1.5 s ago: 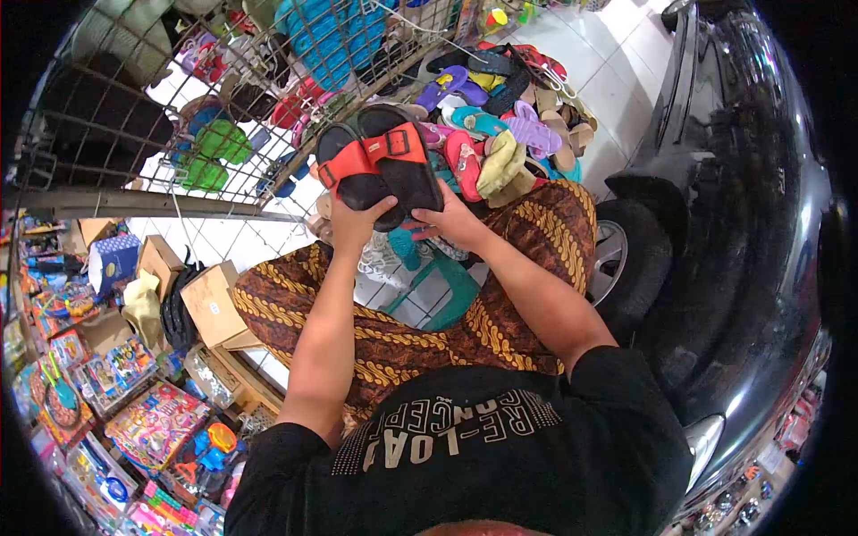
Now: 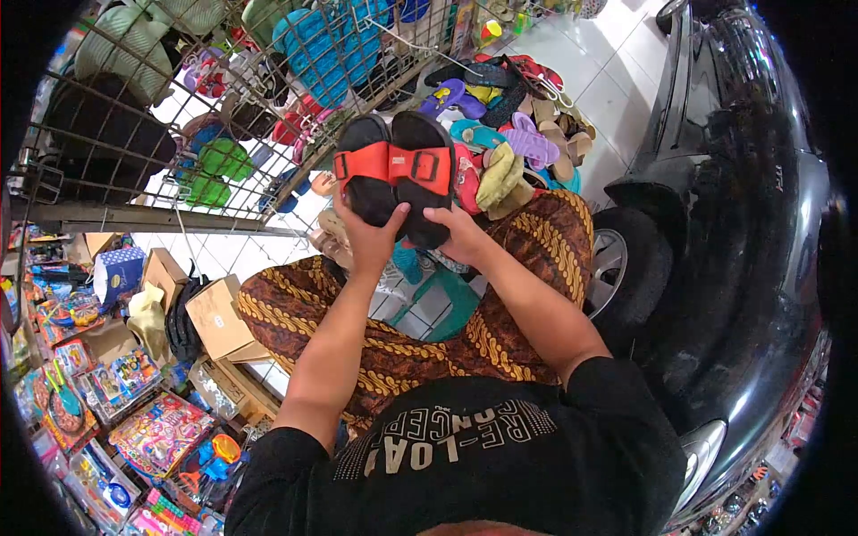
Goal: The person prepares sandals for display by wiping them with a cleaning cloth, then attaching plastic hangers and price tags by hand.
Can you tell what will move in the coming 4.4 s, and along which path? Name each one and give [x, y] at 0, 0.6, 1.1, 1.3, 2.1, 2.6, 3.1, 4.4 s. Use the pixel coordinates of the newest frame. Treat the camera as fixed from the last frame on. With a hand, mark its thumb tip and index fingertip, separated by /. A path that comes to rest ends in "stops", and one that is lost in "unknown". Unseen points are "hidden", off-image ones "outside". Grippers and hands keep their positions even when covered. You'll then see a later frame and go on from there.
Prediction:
pair of black sandals with red straps: [394, 177] [397, 181] [392, 190] [384, 193] [370, 211] [370, 203] [371, 226] [379, 222]
yellow cleaning cloth: [500, 177] [500, 177] [500, 177] [500, 177] [499, 174] [503, 140] [385, 180] [404, 160]
left hand: [408, 205]/[345, 179] [405, 213]/[367, 179] [333, 198]/[360, 183] [328, 197]/[354, 179] [327, 207]/[353, 191] [329, 196]/[356, 178] [333, 182]/[364, 159] [332, 200]/[372, 179]
right hand: [426, 213]/[415, 190] [427, 214]/[415, 199] [428, 214]/[415, 203] [418, 217]/[410, 204] [507, 166]/[517, 174] [522, 124]/[526, 128] [396, 181]/[416, 150] [436, 212]/[414, 171]

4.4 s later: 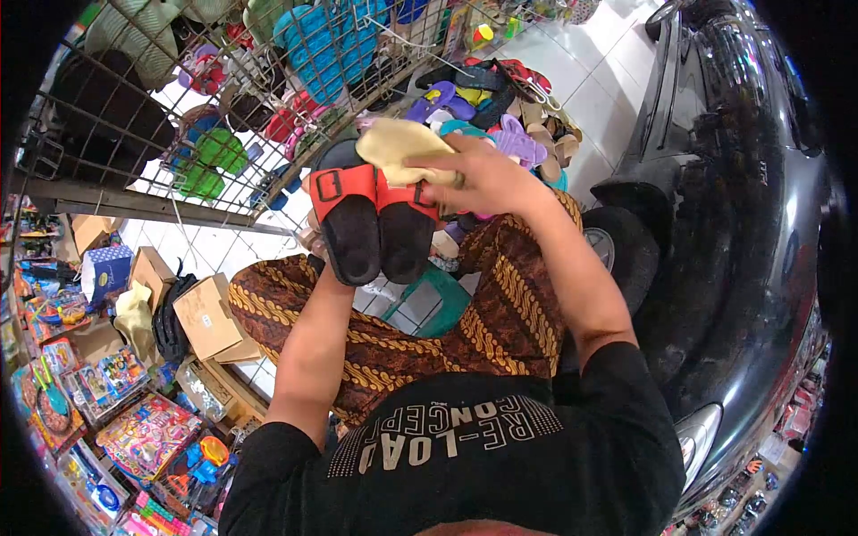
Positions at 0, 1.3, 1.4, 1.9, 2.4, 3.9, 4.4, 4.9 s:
pair of black sandals with red straps: [374, 214] [387, 220] [387, 230] [363, 210] [368, 209] [446, 167] [446, 154] [451, 152]
yellow cleaning cloth: [404, 150] [402, 116] [382, 153] [492, 152] [485, 164] stops
left hand: [328, 192]/[368, 173] [327, 180]/[374, 160] [336, 171]/[384, 152] [305, 204]/[346, 181] [310, 199]/[348, 174] [360, 155]/[396, 164] [367, 260]/[365, 261] [379, 268]/[374, 265]
right hand: [434, 202]/[412, 161] [437, 167]/[420, 138] [408, 190]/[394, 162] [507, 117]/[495, 116] [411, 219]/[402, 221] [470, 205]/[465, 205] [464, 185]/[458, 185] [466, 181]/[460, 184]

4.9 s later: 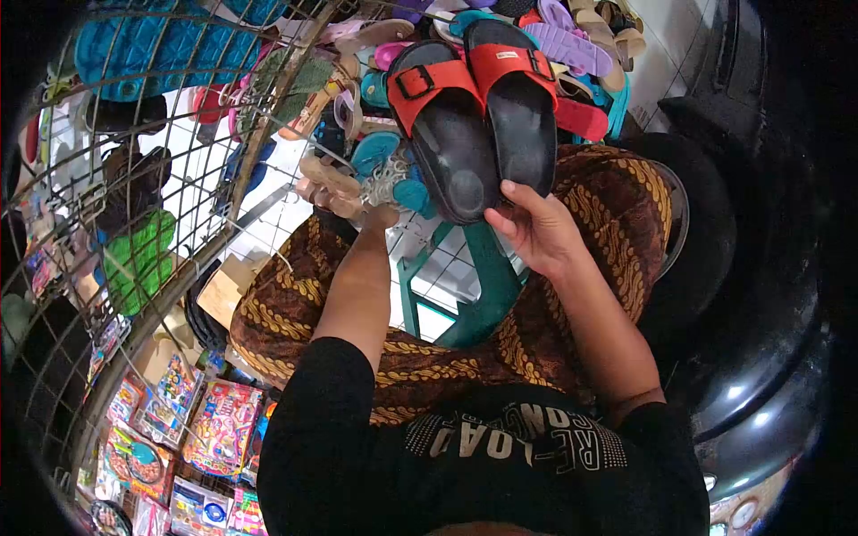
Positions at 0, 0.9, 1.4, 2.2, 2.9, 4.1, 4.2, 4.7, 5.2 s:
pair of black sandals with red straps: [476, 118] [501, 123] [446, 227] [375, 286] [413, 289] [422, 320] [420, 320] [406, 317] [418, 324]
white plastic sandal hanger: hidden [373, 213] [290, 292] [473, 317] hidden [499, 161] [497, 131] [416, 361] [424, 328]
left hand: [399, 213]/[393, 206] [356, 205]/[365, 210] [275, 294]/[296, 300] [357, 239]/[375, 204] [365, 266]/[391, 227] [382, 287]/[427, 248] [386, 286]/[431, 248] [382, 283]/[431, 247] [369, 289]/[418, 250]
right hand: [507, 180]/[498, 178] [520, 188]/[521, 182] [487, 280]/[481, 269] [432, 363]/[419, 335] [438, 234]/[424, 238] [560, 112]/[545, 118] [600, 109]/[587, 109] [438, 293]/[417, 278] [451, 250]/[432, 230]

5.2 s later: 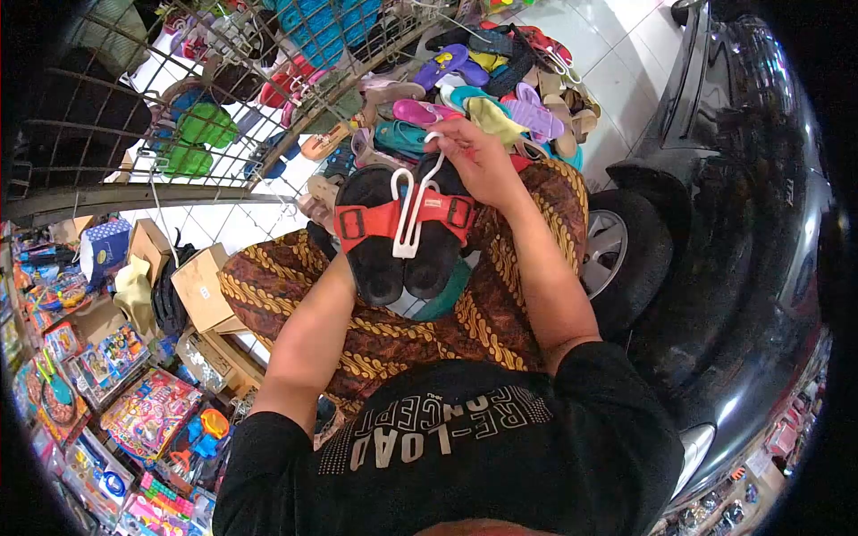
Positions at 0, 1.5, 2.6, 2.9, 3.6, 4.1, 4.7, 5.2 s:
pair of black sandals with red straps: [404, 229] [394, 224] [453, 123] [465, 147] [380, 256] [130, 154] hidden hidden
white plastic sandal hanger: [413, 208] [409, 227] [474, 134] [484, 133] [323, 280] [64, 98] hidden hidden
left hand: [380, 182]/[415, 172] [334, 178]/[380, 162] [353, 167]/[371, 166] [362, 184]/[377, 169] [320, 403]/[270, 354] unknown
right hand: [442, 141]/[433, 132] [405, 163]/[409, 161] [503, 120]/[493, 104] [532, 131]/[529, 107] [382, 403]/[246, 109] [200, 465]/[117, 375] unknown

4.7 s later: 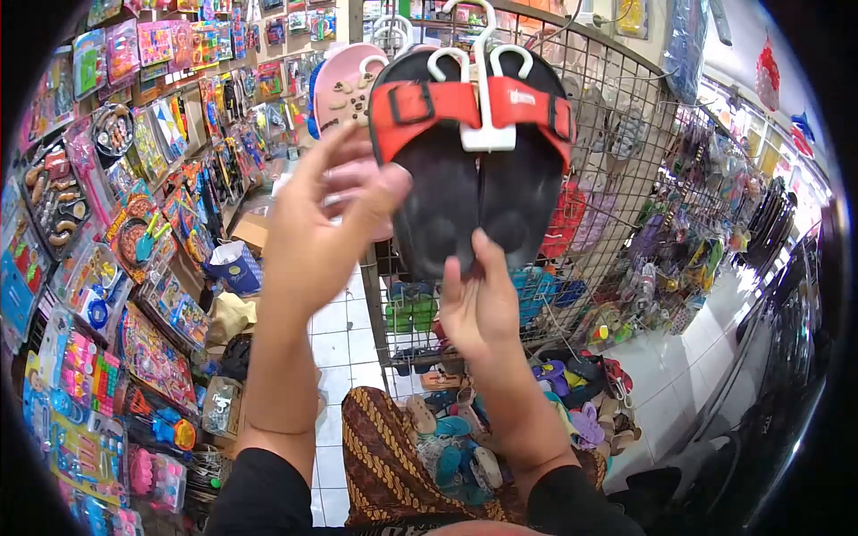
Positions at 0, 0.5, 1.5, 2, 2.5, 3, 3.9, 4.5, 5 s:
pair of black sandals with red straps: [472, 158] [406, 130] [389, 144] [359, 142] [359, 142] hidden hidden hidden hidden
yellow cleaning cloth: [563, 419] [563, 419] [563, 419] [563, 419] [563, 419] [563, 419] [578, 362] [515, 413] [541, 407]
white plastic sandal hanger: [483, 87] [403, 65] [388, 78] [349, 79] hidden hidden hidden hidden hidden
left hand: [397, 175]/[356, 129] [369, 188]/[323, 130] [375, 241]/[329, 209] [495, 422]/[494, 415] [477, 441]/[472, 437] [483, 445]/[474, 443] [488, 440]/[479, 439] [480, 419]/[490, 423] [503, 429]/[505, 433]
right hand: [477, 236]/[471, 226] [428, 194]/[422, 185] [448, 242]/[440, 234] [526, 409]/[519, 408] [524, 450]/[522, 462] [535, 435]/[540, 436] [575, 414]/[585, 417] [475, 421]/[490, 414] [527, 429]/[518, 430]

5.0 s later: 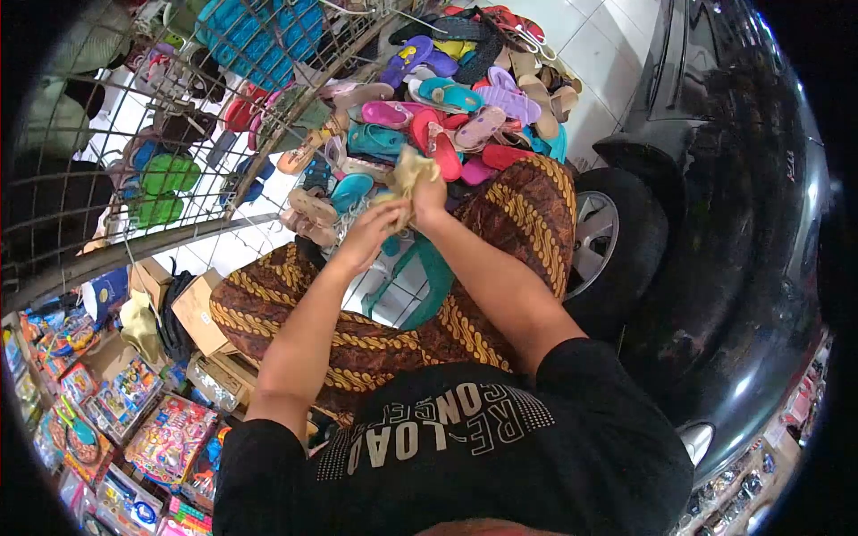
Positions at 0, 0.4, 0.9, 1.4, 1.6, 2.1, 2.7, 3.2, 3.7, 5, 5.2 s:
yellow cleaning cloth: [408, 181] [366, 209] [384, 187] [366, 183] [391, 160] [496, 105] [574, 65] [562, 77] [562, 77] [555, 80] [569, 71]
beige-soled sandal with patterned strap: [424, 212] [424, 212] [424, 212] [424, 212] [424, 212] [424, 212] [424, 212] [420, 206] [394, 163] stops
left hand: [387, 206]/[397, 203] [353, 195]/[370, 198] [386, 208]/[391, 215] [407, 222]/[399, 196] [408, 230]/[403, 224] [392, 233]/[383, 240] [404, 228]/[400, 232] [412, 201]/[394, 204] [440, 190]/[424, 186] [471, 186]/[462, 184] [456, 184]/[452, 186]
right hand: [426, 164]/[417, 168] [377, 178]/[396, 159] [424, 156]/[412, 163] [402, 172]/[387, 177] [446, 146]/[432, 140] [508, 106]/[512, 112] [522, 88]/[534, 72] [561, 71]/[543, 59] [575, 82]/[559, 70] [561, 86]/[547, 74] [562, 84]/[547, 72]

